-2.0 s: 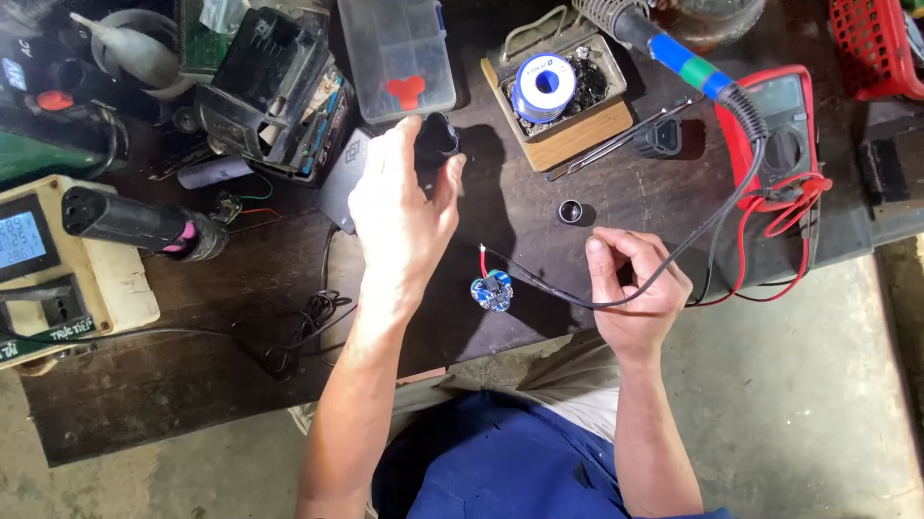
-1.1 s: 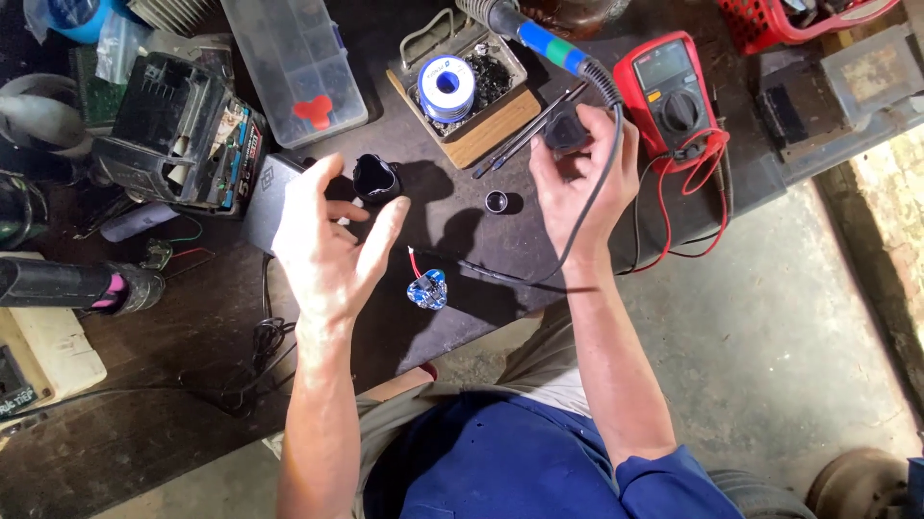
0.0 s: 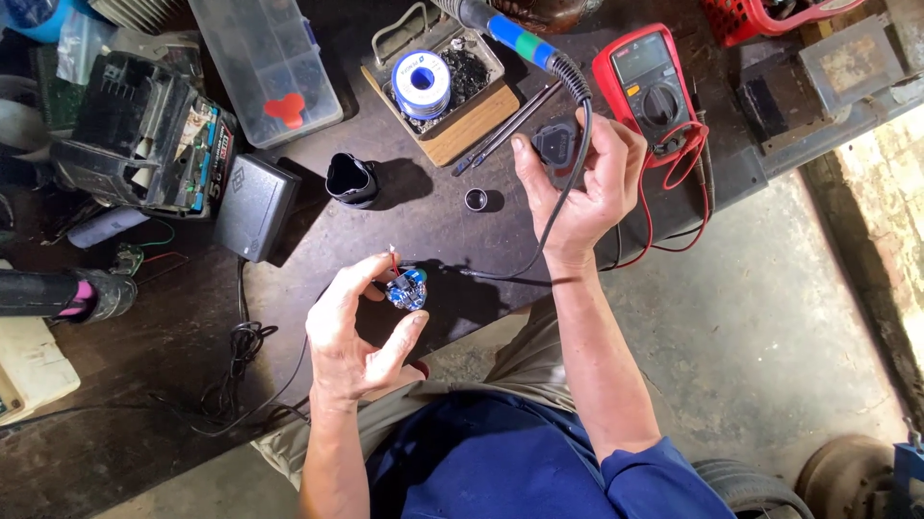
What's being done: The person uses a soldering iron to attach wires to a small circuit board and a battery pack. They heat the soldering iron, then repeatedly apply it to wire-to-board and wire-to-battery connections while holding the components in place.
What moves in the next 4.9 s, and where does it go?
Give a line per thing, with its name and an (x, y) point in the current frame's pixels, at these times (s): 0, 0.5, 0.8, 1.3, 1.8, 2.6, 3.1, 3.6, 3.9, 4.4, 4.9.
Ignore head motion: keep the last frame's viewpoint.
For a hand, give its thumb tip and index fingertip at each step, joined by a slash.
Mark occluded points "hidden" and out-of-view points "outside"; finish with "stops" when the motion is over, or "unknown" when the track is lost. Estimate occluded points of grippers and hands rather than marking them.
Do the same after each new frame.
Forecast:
black triangular plastic cap: (557, 144) (559, 142) (559, 142) (561, 140) (556, 143) (549, 139) (553, 141) (553, 141) (550, 140) (524, 148) (516, 148)
left hand: (425, 313)/(388, 255) (425, 312)/(389, 264) (427, 309)/(392, 263) (428, 310)/(390, 268) (423, 309)/(391, 280) (426, 309)/(394, 283) (422, 308)/(383, 285) stops
right hand: (518, 134)/(582, 112) (522, 133)/(586, 115) (519, 133)/(587, 119) (522, 132)/(587, 117) (518, 133)/(580, 115) (514, 132)/(573, 112) (516, 135)/(576, 120) (514, 134)/(583, 117) (515, 135)/(571, 117) (512, 146)/(531, 113) (498, 151)/(523, 114)

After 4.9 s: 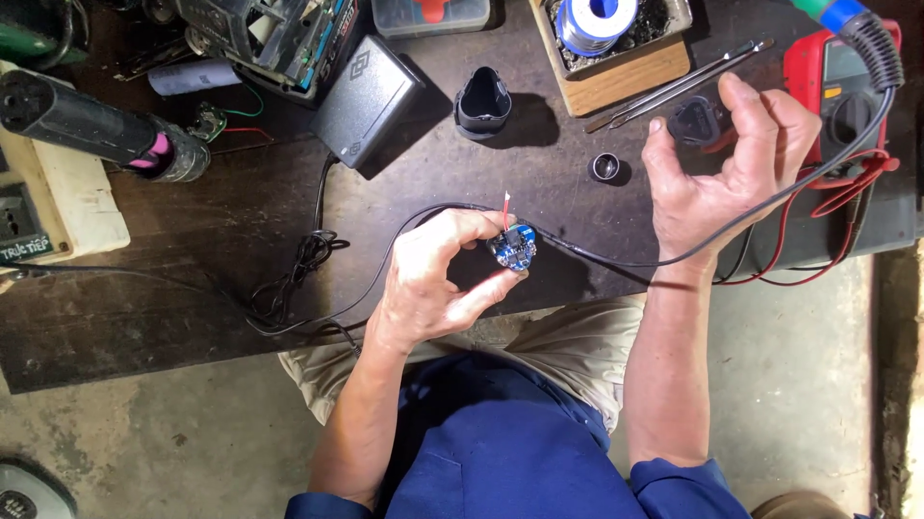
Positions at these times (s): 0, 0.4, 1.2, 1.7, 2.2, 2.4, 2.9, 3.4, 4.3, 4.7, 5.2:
green battery pack with blue circuit board: (513, 245) (512, 241) (499, 248) (476, 239) (466, 242) (467, 239) (454, 232) (452, 235) (469, 222) (472, 227) (473, 218)
black triangular plastic cap: (696, 123) (681, 117) (674, 106) stops
left hand: (519, 272)/(497, 231) (514, 267)/(507, 216) (510, 275)/(495, 231) (489, 242)/(479, 219) (488, 258)/(469, 223) (486, 257)/(465, 222) (442, 258)/(437, 223) (440, 267)/(436, 228) (469, 246)/(450, 211) (473, 249)/(447, 213) (478, 253)/(447, 219)
right hand: (661, 120)/(725, 83) (644, 120)/(697, 81) (648, 124)/(682, 81) stops

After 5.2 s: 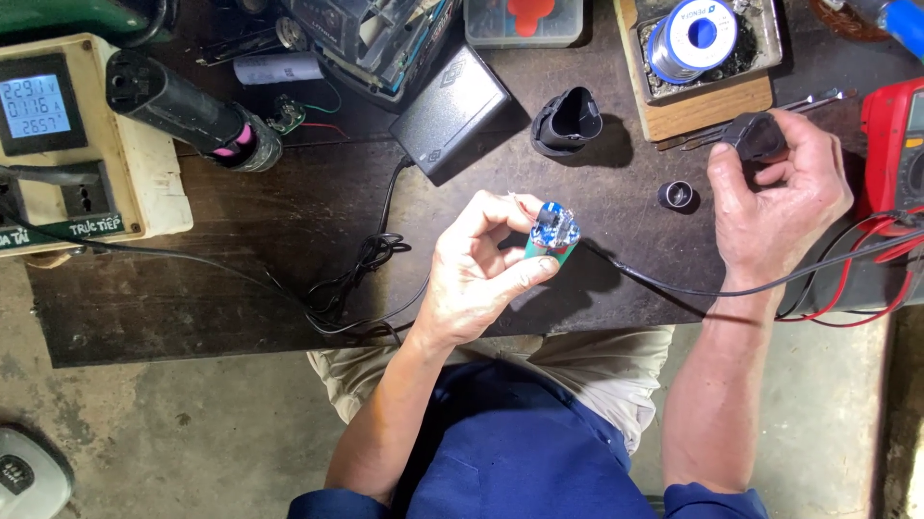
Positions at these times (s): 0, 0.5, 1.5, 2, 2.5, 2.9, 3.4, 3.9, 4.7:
green battery pack with blue circuit board: (552, 236) (552, 244) (538, 227) (546, 237) (558, 248) (570, 265) (560, 275) stops
blue soldering iron with green tape: (902, 14) (902, 14) (902, 14) (902, 14) (902, 14) (902, 14) (902, 14) (902, 14) outside
left hand: (552, 271)/(526, 235) (547, 273)/(528, 243) (539, 257)/(516, 221) (544, 267)/(523, 230) (556, 271)/(539, 248) (565, 285)/(553, 261) (557, 287)/(546, 259) (560, 297)/(568, 249) (563, 295)/(568, 245)
right hand: (723, 151)/(765, 120) (724, 149)/(767, 120) (723, 151)/(765, 122) (723, 148)/(763, 122) (723, 149)/(765, 120) (726, 149)/(766, 122) (730, 149)/(772, 121) (768, 141)/(870, 109) outside

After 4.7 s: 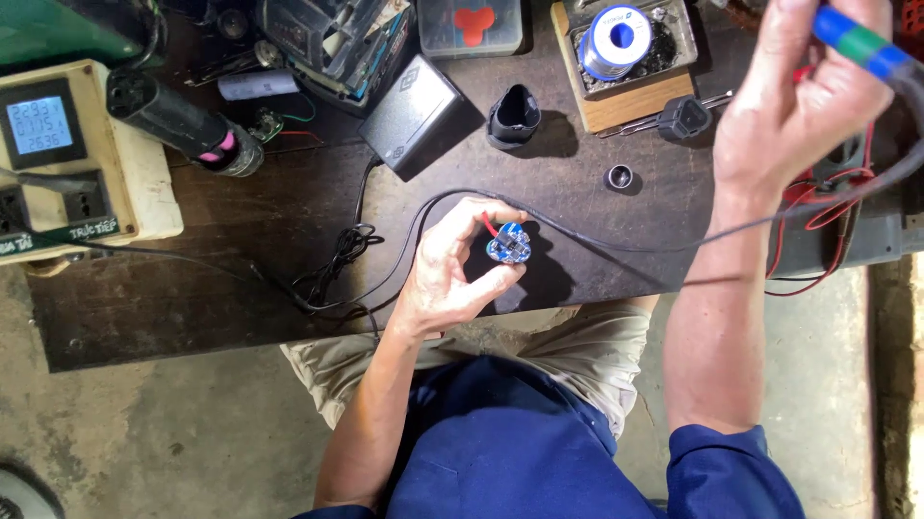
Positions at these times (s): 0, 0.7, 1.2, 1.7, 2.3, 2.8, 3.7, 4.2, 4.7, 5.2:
blue soldering iron with green tape: (830, 24) (800, 103) (807, 94) (783, 86) (784, 91) (762, 103) (809, 131) (834, 144) (803, 216) (758, 274)
left hand: (518, 264)/(518, 218) (524, 260)/(524, 219) (523, 261)/(527, 220) (532, 262)/(536, 223) (532, 263)/(536, 224) (535, 264)/(536, 223) (528, 272)/(519, 218) (514, 269)/(508, 215) (523, 269)/(512, 228) (516, 276)/(489, 236)
right hand: outside (781, 74)/(760, 73) (786, 63)/(784, 65) (766, 56)/(759, 57) (768, 60)/(759, 63) (735, 85)/(743, 72) (806, 101)/(796, 101) (849, 118)/(824, 126) (818, 205)/(792, 198) (770, 268)/(747, 254)

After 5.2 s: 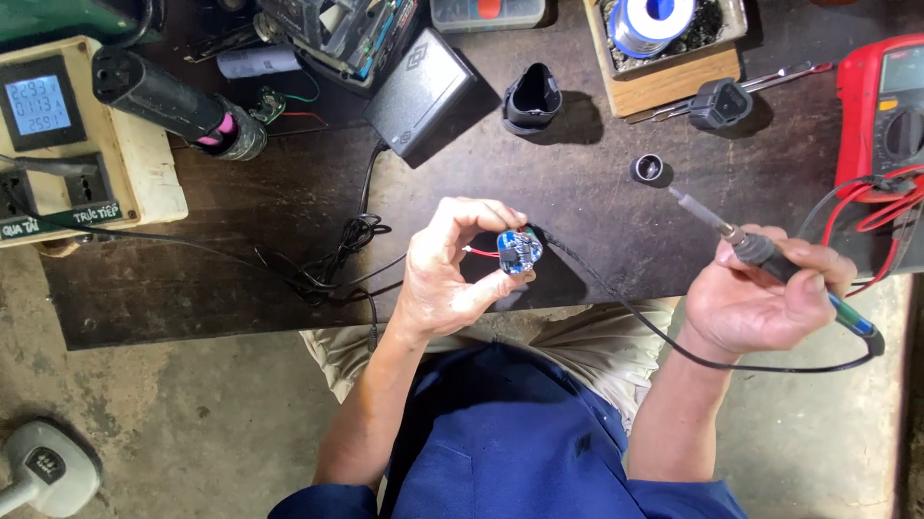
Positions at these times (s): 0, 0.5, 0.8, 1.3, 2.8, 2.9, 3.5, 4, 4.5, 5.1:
green battery pack with blue circuit board: (520, 249) (503, 248) (506, 250) (505, 252) (497, 248) (495, 251) (508, 251) (512, 226) (510, 236) (511, 239)
blue soldering iron with green tape: (801, 281) (782, 274) (784, 270) (789, 272) (758, 284) (764, 283) (720, 287) (753, 287) (716, 272) (693, 251)
left hand: (529, 276)/(502, 231) (515, 268)/(486, 232) (511, 267)/(488, 234) (505, 266)/(505, 231) (479, 263)/(467, 238) (469, 266)/(471, 239) (494, 264)/(495, 253) (489, 237)/(507, 222) (503, 250)/(505, 239) (502, 257)/(507, 237)
right hand: (816, 276)/(791, 258) (798, 272)/(782, 253) (802, 270)/(785, 252) (806, 272)/(785, 253) (741, 279)/(732, 262) (751, 278)/(736, 261) (702, 280)/(685, 265) (735, 281)/(707, 261) (694, 269)/(681, 250) (678, 241)/(658, 230)

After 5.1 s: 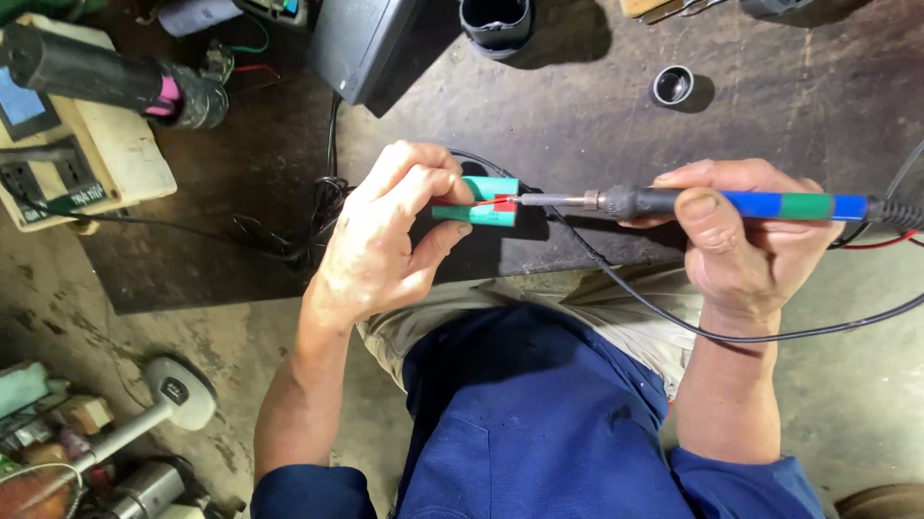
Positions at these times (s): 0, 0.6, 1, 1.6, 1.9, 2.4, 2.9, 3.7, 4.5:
green battery pack with blue circuit board: (472, 200) (470, 202) (474, 205) (475, 210) (475, 210) (472, 209) (465, 213) (428, 231) (433, 231)
blue soldering iron with green tape: (718, 203) (721, 202) (721, 205) (729, 210) (721, 210) (764, 210) (775, 214) (787, 216) (789, 220)
left hand: (466, 222)/(463, 200) (466, 217)/(462, 201) (461, 204)/(460, 211) (457, 203)/(455, 218) (457, 203)/(457, 215) (444, 205)/(453, 213) (471, 251)/(445, 173) (437, 242)/(420, 214) (448, 254)/(417, 202)
right hand: (692, 192)/(676, 176) (698, 184)/(677, 185) (699, 187)/(682, 190) (703, 197)/(682, 190) (699, 198)/(679, 185) (754, 189)/(721, 193) (783, 200)/(753, 181) (792, 209)/(767, 176) (799, 215)/(779, 183)

